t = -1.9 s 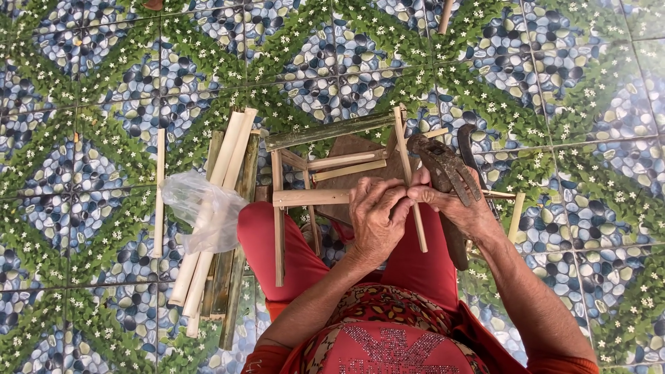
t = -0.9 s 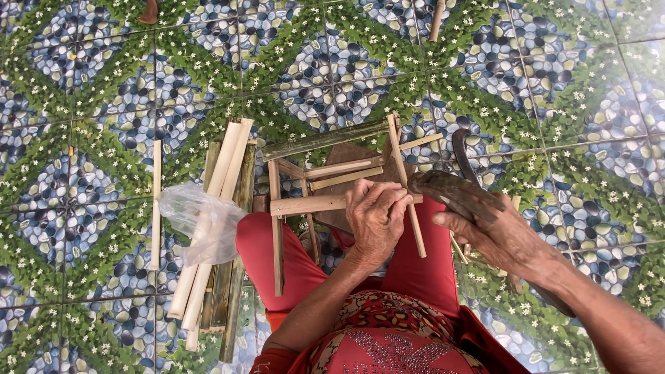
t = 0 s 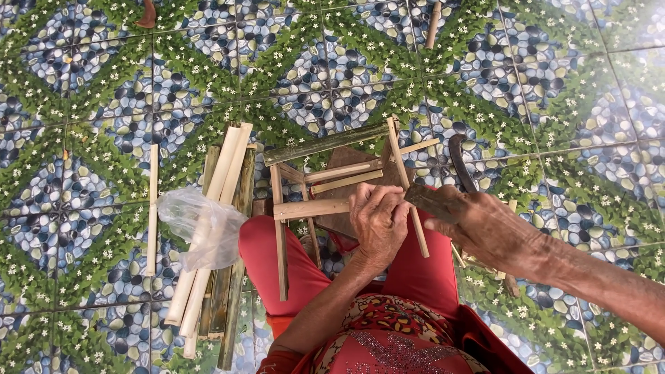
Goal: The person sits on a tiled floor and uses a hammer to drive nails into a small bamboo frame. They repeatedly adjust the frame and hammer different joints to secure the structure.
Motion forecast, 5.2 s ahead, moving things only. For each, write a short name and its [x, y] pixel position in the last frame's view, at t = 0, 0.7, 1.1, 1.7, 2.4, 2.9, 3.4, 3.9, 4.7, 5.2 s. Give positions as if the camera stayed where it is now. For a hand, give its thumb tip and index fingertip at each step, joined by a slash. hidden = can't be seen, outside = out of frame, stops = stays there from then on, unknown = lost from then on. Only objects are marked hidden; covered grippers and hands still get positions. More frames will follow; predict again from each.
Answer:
claw hammer: [442, 206] [448, 202] [466, 199] [433, 170] [435, 178] [478, 184] [461, 229] [452, 225] [450, 219] [452, 226]
left hand: [406, 199]/[402, 208] [410, 197]/[404, 203] [415, 194]/[407, 198] [414, 193]/[407, 197] [422, 203]/[415, 206] [420, 203]/[413, 208] [416, 203]/[414, 210] [414, 203]/[415, 206] [411, 203]/[412, 207] [403, 204]/[406, 216]
right hand: [434, 225]/[430, 217] [423, 220]/[419, 203] [436, 208]/[445, 194] [393, 163]/[414, 135] [399, 170]/[417, 165] [443, 174]/[448, 172] [448, 244]/[449, 238] [443, 238]/[447, 234] [439, 226]/[447, 215] [455, 231]/[442, 216]

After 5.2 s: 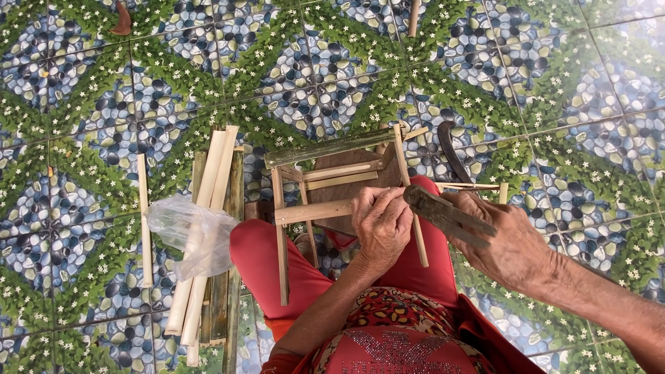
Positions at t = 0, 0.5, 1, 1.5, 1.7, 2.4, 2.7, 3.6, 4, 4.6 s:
claw hammer: [449, 216] [451, 208] [449, 208] [457, 215] [444, 210] [464, 197] [479, 193] [450, 198] [460, 196] [466, 200]
left hand: [397, 198]/[402, 210] [408, 196]/[405, 202] [403, 194]/[403, 201] [406, 193]/[404, 202] [403, 197]/[404, 203] [403, 193]/[406, 195] [403, 199]/[402, 187] [402, 204]/[397, 189] stops
right hand: [453, 221]/[438, 207] [446, 218]/[420, 200] [452, 215]/[428, 201] [455, 219]/[442, 200] [456, 228]/[446, 220] [447, 212]/[436, 196] [457, 208]/[443, 180] [442, 215]/[435, 200] [453, 216]/[440, 201] [467, 217]/[459, 214]

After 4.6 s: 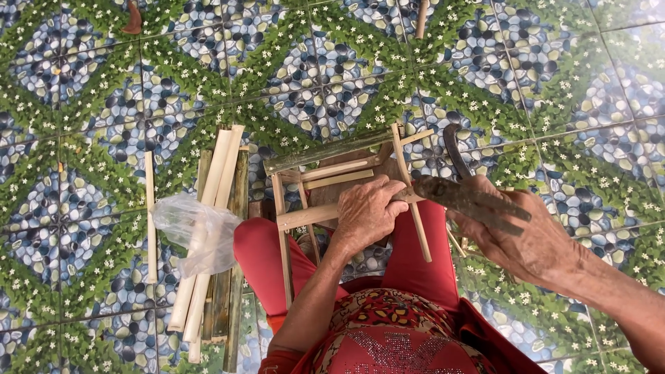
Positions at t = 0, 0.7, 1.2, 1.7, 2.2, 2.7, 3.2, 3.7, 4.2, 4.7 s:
claw hammer: [470, 202] [448, 207] [450, 199] [453, 203] [450, 193] [470, 188] [477, 188] [445, 186] [445, 193] [442, 202]
left hand: [403, 203]/[399, 194] [409, 203]/[404, 188] [408, 200]/[405, 188] [407, 193]/[403, 184] [406, 196]/[405, 188] [405, 193]/[399, 196] [404, 197]/[404, 181] [408, 198]/[399, 196] [410, 201]/[400, 196] [408, 201]/[398, 204]
right hand: [470, 219]/[463, 216] [447, 219]/[445, 214] [448, 211]/[440, 199] [457, 211]/[445, 187] [442, 208]/[429, 196] [455, 195]/[431, 186] [498, 197]/[480, 187] [436, 188]/[437, 174] [421, 194]/[428, 183] [413, 203]/[416, 194]

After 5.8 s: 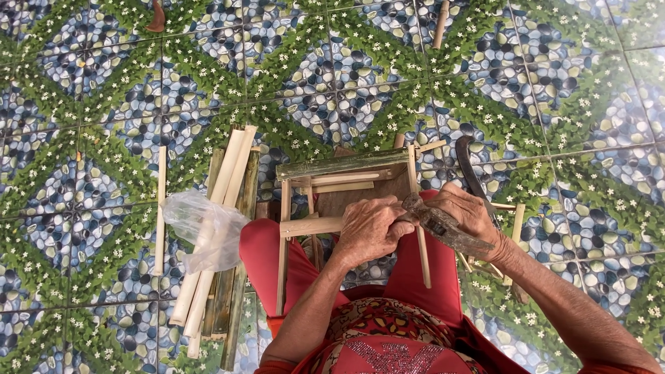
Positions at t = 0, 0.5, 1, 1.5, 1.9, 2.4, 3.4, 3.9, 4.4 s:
claw hammer: [442, 224] [443, 226] [445, 224] [442, 227] [443, 227] [448, 220] [482, 233] stops
left hand: [416, 225]/[392, 230] [417, 228]/[400, 234] [415, 227]/[393, 229] [413, 228]/[394, 233] [418, 224]/[399, 231] [416, 222]/[405, 217] [412, 224]/[410, 207] [412, 230]/[405, 218] [404, 223]/[403, 213]
right hand: [431, 224]/[419, 206] [432, 227]/[423, 214] [431, 229]/[422, 210] [428, 223]/[420, 211] [427, 229]/[421, 211] [422, 222]/[428, 209] [452, 236]/[448, 238] [447, 237]/[445, 231] [446, 236]/[447, 233]

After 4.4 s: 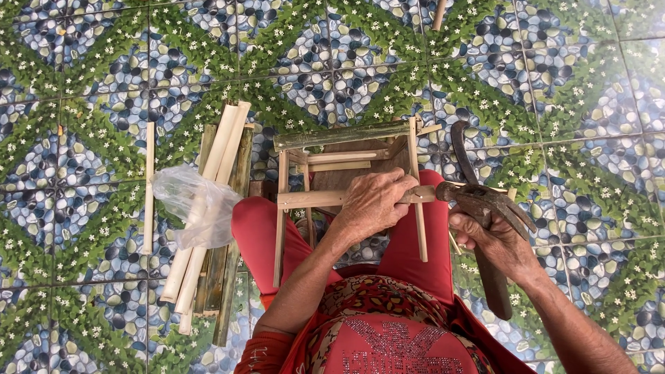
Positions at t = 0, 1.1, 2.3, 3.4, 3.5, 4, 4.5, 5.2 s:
claw hammer: [480, 218] [480, 208] [462, 239] [472, 246] [469, 247] [486, 246] [494, 233] [472, 220]
left hand: [404, 204]/[403, 194] [412, 205]/[410, 192] [416, 207]/[405, 195] [422, 203]/[403, 191] [420, 199]/[407, 186] [427, 199]/[408, 184] [417, 204]/[406, 185] [399, 188]/[401, 165]
right hand: [445, 218]/[446, 215] [441, 207]/[447, 208] [453, 242]/[451, 225] [479, 237]/[457, 215] [473, 239]/[453, 223] [486, 231]/[480, 211] [479, 231]/[482, 210] [451, 221]/[456, 204]

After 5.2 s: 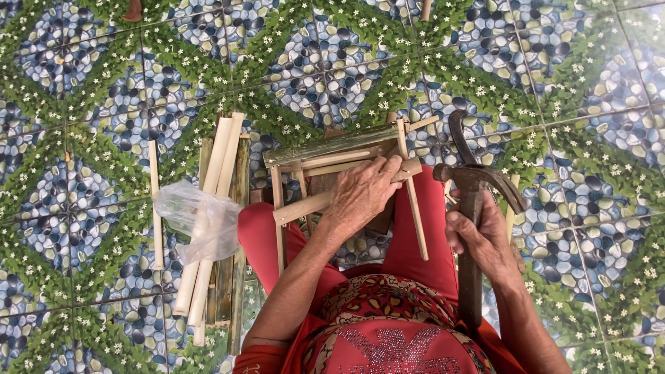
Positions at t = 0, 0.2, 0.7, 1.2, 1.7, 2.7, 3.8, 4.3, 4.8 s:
claw hammer: [471, 213] [458, 209] [439, 206] [437, 204] [507, 214] [473, 237] [457, 232] [470, 243] [473, 224]
left hand: [395, 186]/[395, 163] [395, 189]/[396, 162] [403, 197]/[395, 180] [401, 189]/[391, 173] [410, 178]/[388, 180] [401, 189]/[386, 182] [396, 186]/[380, 183] [403, 180]/[378, 179] [399, 186]/[384, 184]
right hand: [450, 215]/[454, 198] [422, 223]/[444, 190] [406, 211]/[423, 183] [409, 208]/[422, 187] [474, 211]/[481, 194] [441, 225]/[449, 220] [427, 218]/[431, 202] [437, 235]/[451, 230] [443, 220]/[462, 213]

